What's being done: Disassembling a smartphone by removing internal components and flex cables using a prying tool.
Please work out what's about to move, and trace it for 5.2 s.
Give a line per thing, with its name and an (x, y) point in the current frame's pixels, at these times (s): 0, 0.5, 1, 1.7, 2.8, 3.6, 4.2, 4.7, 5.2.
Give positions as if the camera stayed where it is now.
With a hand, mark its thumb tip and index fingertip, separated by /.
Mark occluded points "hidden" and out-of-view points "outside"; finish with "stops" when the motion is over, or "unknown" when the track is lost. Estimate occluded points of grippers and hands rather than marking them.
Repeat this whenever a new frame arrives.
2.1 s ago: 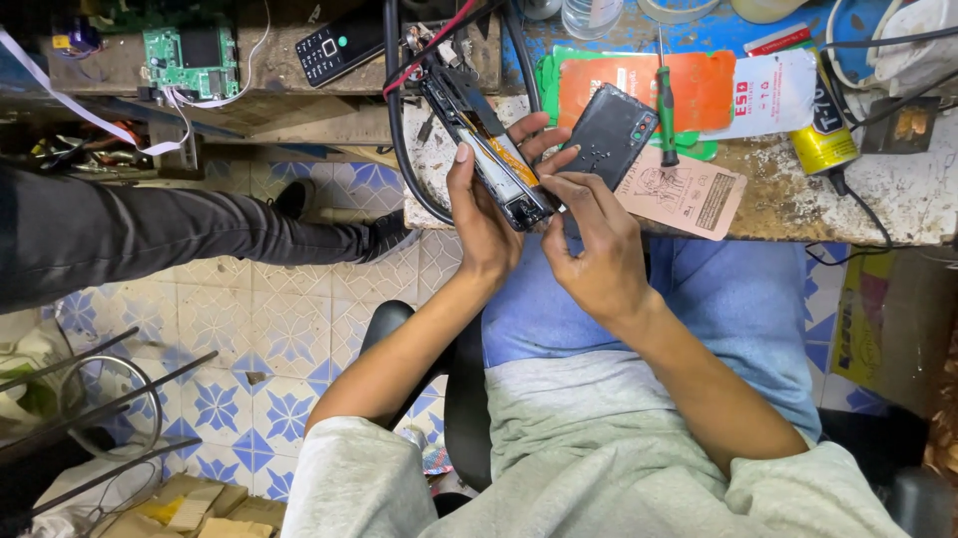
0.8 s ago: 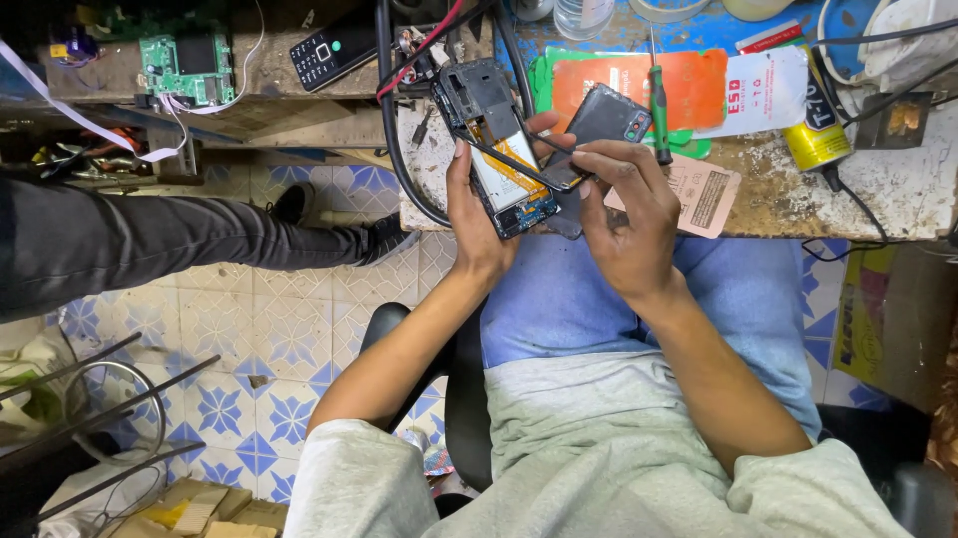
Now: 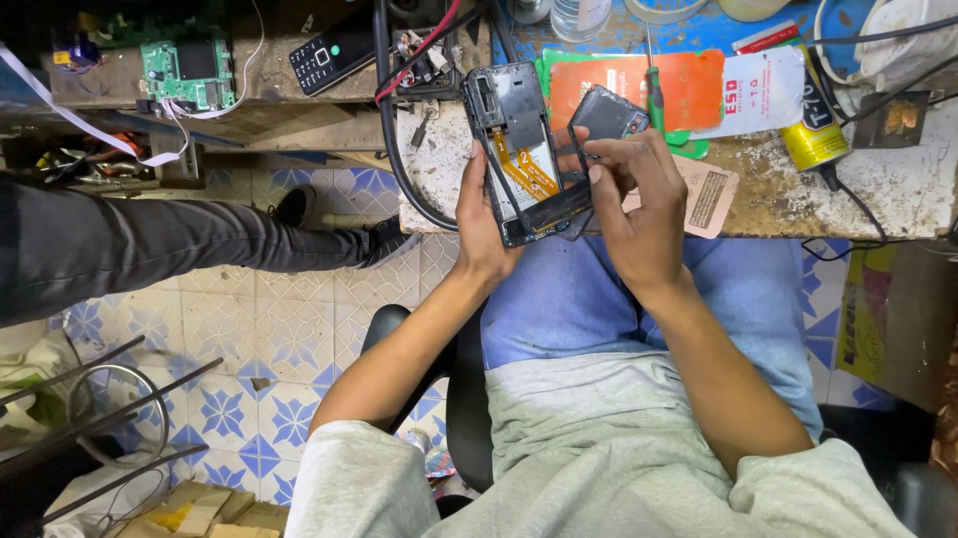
opened smartphone with orange flex cables: (521, 152) (515, 151) (537, 161) (564, 166) (578, 191) (576, 196) (580, 209) stops
black U-shaped plastic phone frame: (545, 206) (534, 214) (546, 228) (559, 217) (561, 262) (554, 265) (546, 277) (556, 271) (550, 270)
black motherboard cover plate: (504, 100) (499, 99) (531, 108) (570, 127) (597, 142) (598, 148) (603, 161) (606, 165) (600, 158)
left hand: (481, 145)/(541, 127) (457, 139)/(569, 124) (508, 154)/(573, 147) (612, 218)/(565, 129) (546, 164)/(628, 176) (531, 155)/(627, 183) (533, 163)/(635, 188) (533, 157)/(641, 198) (535, 156)/(632, 198)
right hand: (605, 161)/(587, 142) (577, 186)/(572, 151) (590, 173)/(580, 155) (614, 157)/(603, 140) (638, 139)/(641, 102) (657, 149)/(652, 132) (667, 146)/(643, 131) (659, 149)/(641, 128) (657, 167)/(636, 126)

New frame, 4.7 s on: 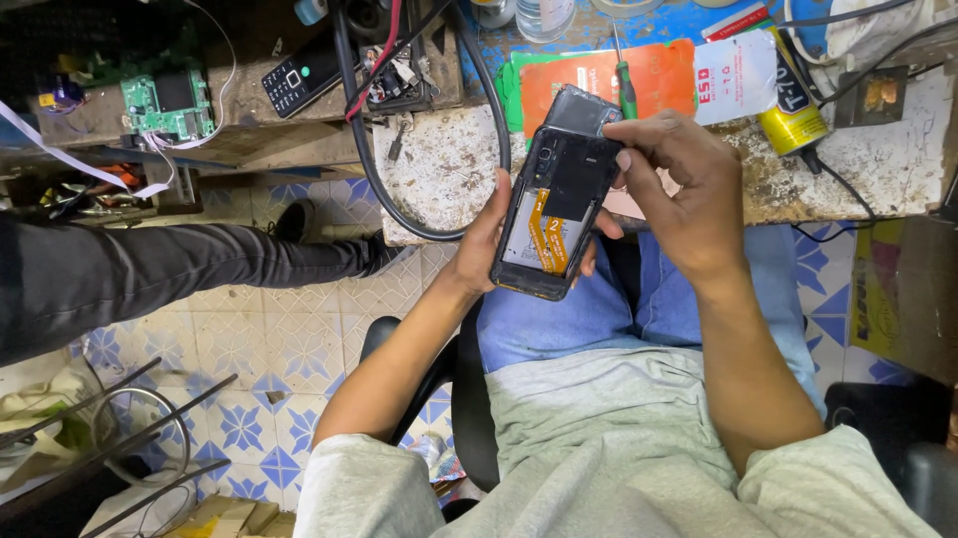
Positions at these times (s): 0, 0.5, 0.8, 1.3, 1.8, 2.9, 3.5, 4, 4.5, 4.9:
opened smartphone with orange flex cables: (557, 212) (551, 210) (550, 219) (555, 207) (515, 199) (487, 161) (511, 158) (571, 150) (574, 148) (593, 147)
black U-shaped plastic phone frame: (531, 278) (527, 277) (517, 287) (475, 241) hidden (465, 95) (424, 121) (464, 157) (472, 164) (475, 140)
black motherboard cover plate: (573, 169) (567, 162) (572, 173) (593, 154) (563, 173) hidden (559, 142) (601, 103) (603, 98) (622, 99)
left hand: (500, 167)/(610, 199) (503, 165)/(604, 198) (501, 160)/(605, 218) (494, 155)/(552, 133) (542, 205)/(541, 147) (507, 166)/(510, 124) (470, 198)/(493, 91) (554, 203)/(531, 110) (549, 190)/(543, 116) (529, 205)/(556, 168)
right hand: (625, 148)/(605, 129) (624, 166)/(597, 128) (610, 164)/(566, 156) (629, 151)/(594, 130) (588, 177)/(565, 152) (568, 185)/(559, 170) (592, 151)/(584, 132) (649, 115)/(630, 98) (639, 115)/(637, 90) (653, 110)/(657, 78)

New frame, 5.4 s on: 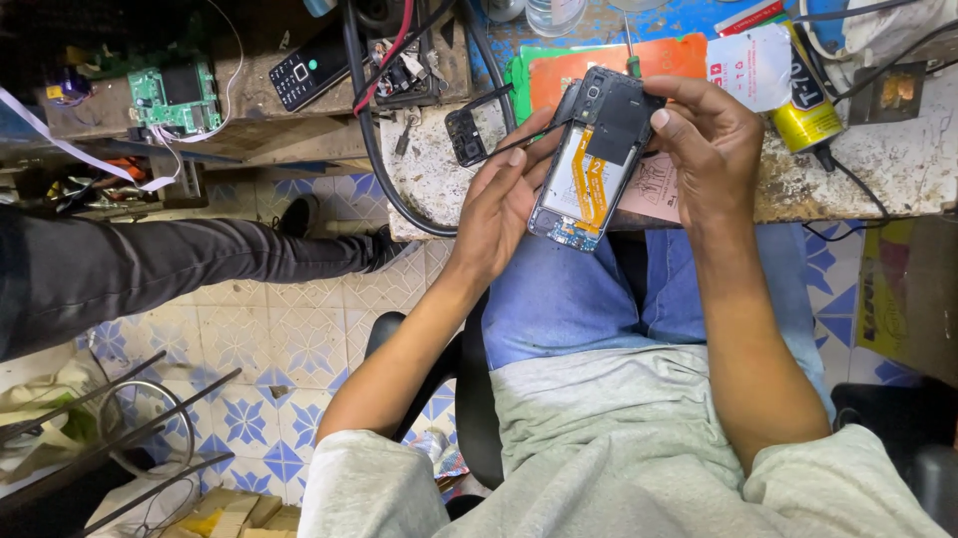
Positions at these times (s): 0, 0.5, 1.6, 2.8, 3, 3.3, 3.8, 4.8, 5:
opened smartphone with orange flex cables: (596, 158) (591, 162) (641, 150) (559, 210) (561, 211) (562, 209) (562, 212) (569, 207) (564, 205)
black U-shaped plastic phone frame: (470, 134) (449, 139) (464, 162) stops
black motherboard cover plate: (617, 111) (607, 114) (667, 96) (564, 161) (566, 163) (566, 160) (567, 168) (574, 165) (568, 159)
left hand: (523, 152)/(550, 113) (504, 147)/(530, 114) (515, 153)/(549, 125) (506, 155)/(609, 193) (506, 154)/(611, 198) (511, 156)/(610, 199) (515, 162)/(606, 203) (534, 164)/(609, 194) (516, 155)/(609, 190)
right hand: (653, 112)/(649, 84) (652, 116)/(648, 84) (713, 105)/(713, 63) (615, 159)/(599, 155) (615, 154)/(601, 157) (615, 155)/(604, 153) (613, 157)/(603, 155) (627, 153)/(620, 156) (631, 140)/(618, 124)

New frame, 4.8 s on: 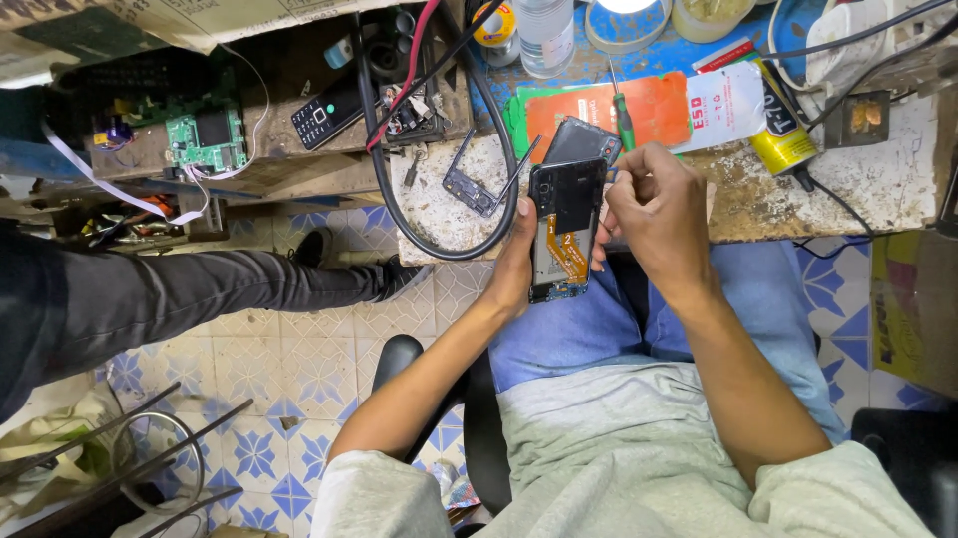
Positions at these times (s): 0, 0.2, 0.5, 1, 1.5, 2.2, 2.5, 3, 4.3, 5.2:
opened smartphone with orange flex cables: (566, 230) (561, 228) (554, 227) (544, 221) (531, 211) (525, 209) (525, 209) (526, 209) (534, 215) (519, 204)
black motherboard cover plate: (569, 191) (562, 186) (556, 184) (542, 176) (522, 165) (517, 162) (515, 162) (516, 161) (550, 182) (609, 114)
small SIM card tray: (611, 175) (605, 166) (598, 163) (593, 162) (587, 141) (576, 141) (570, 147) (576, 149) hidden (577, 151)
left hand: (531, 191)/(603, 217) (514, 184)/(603, 213) (508, 180)/(602, 223) (502, 175)/(588, 209) (483, 176)/(567, 177) (473, 173)/(560, 180) (470, 173)/(558, 178) (472, 173)/(561, 175) (489, 171)/(580, 186) (469, 176)/(553, 164)
right hand: (618, 180)/(611, 183) (621, 168)/(609, 154) (603, 165)/(602, 154) (619, 153)/(604, 146) (606, 146)/(600, 134) (581, 131)/(588, 132) (577, 137)/(583, 144) (590, 148)/(592, 155) (576, 192)/(573, 170) (646, 139)/(633, 129)

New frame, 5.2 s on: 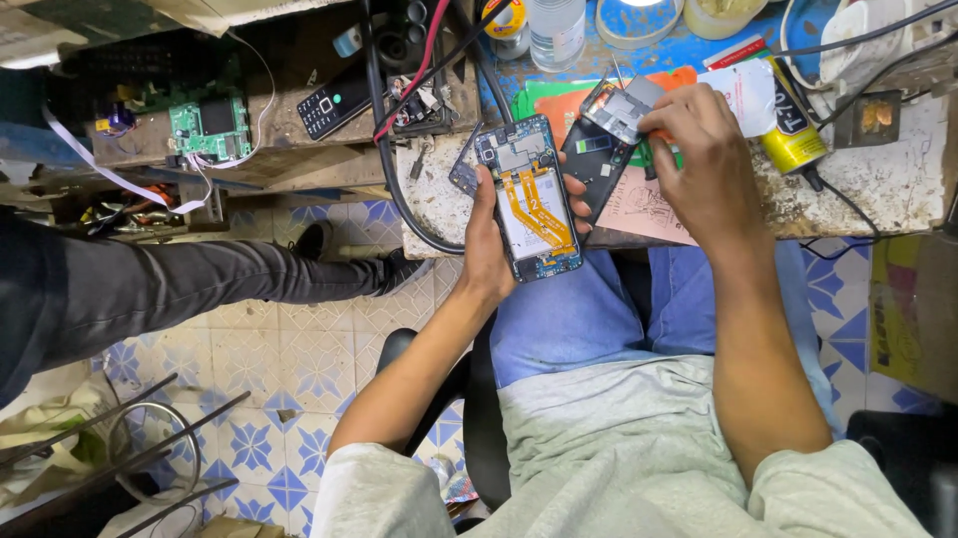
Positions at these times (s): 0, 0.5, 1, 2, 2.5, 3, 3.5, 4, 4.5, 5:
opened smartphone with orange flex cables: (530, 199) (542, 217) (546, 220) (546, 225) (540, 222) (544, 222) (546, 223) (550, 226) (541, 221) (551, 228)
left hand: (480, 169)/(564, 159) (531, 192)/(584, 188) (539, 172)/(541, 165) (536, 198)/(595, 217) (533, 190)/(579, 210) (523, 172)/(547, 168) (500, 194)/(513, 188) (522, 173)/(541, 165) (497, 178)/(511, 178) (521, 193)/(540, 177)
right hand: (659, 136)/(646, 126) (584, 183)/(578, 174) (570, 203)/(566, 187) (579, 185)/(584, 171) (576, 192)/(578, 180) (560, 200)/(553, 190) (552, 206)/(550, 199) (560, 210)/(555, 204) (548, 199)/(543, 194) (557, 211)/(557, 206)

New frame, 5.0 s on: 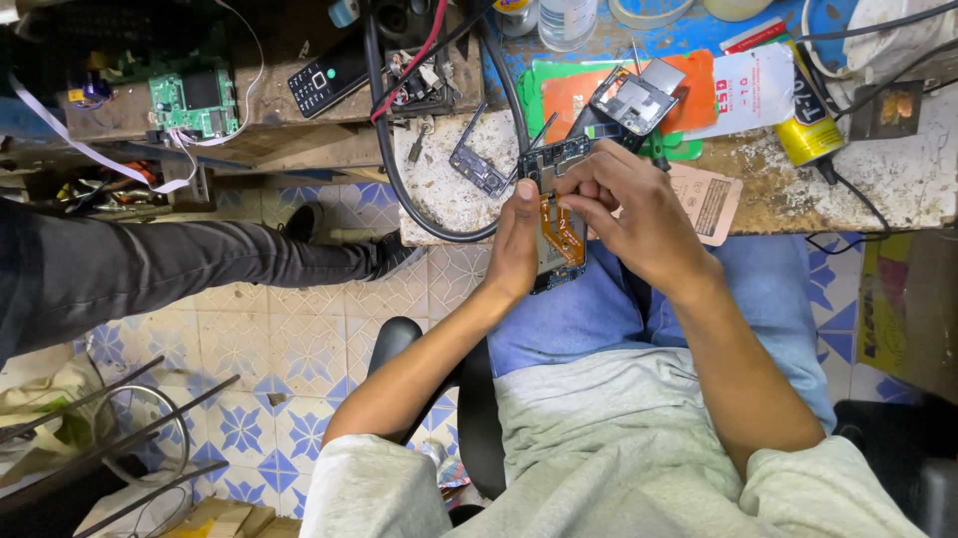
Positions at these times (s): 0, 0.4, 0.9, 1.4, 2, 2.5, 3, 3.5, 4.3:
opened smartphone with orange flex cables: (555, 214) (559, 216) (550, 210) (562, 214) (548, 209) (541, 204) (534, 207) (532, 210) (531, 215)
left hand: (527, 176)/(545, 159) (530, 195)/(556, 176) (514, 167)/(525, 167) (538, 192)/(577, 181) (520, 169)/(553, 152) (481, 194)/(510, 173) (542, 197)/(553, 178) (546, 200)/(562, 177) (534, 224)/(567, 195)
right hand: (564, 196)/(565, 190) (572, 197)/(568, 191) (558, 187)/(546, 182) (568, 202)/(569, 195) (557, 195)/(545, 179) (555, 202)/(539, 203) (559, 202)/(542, 211) (566, 193)/(554, 203) (549, 223)/(555, 212)

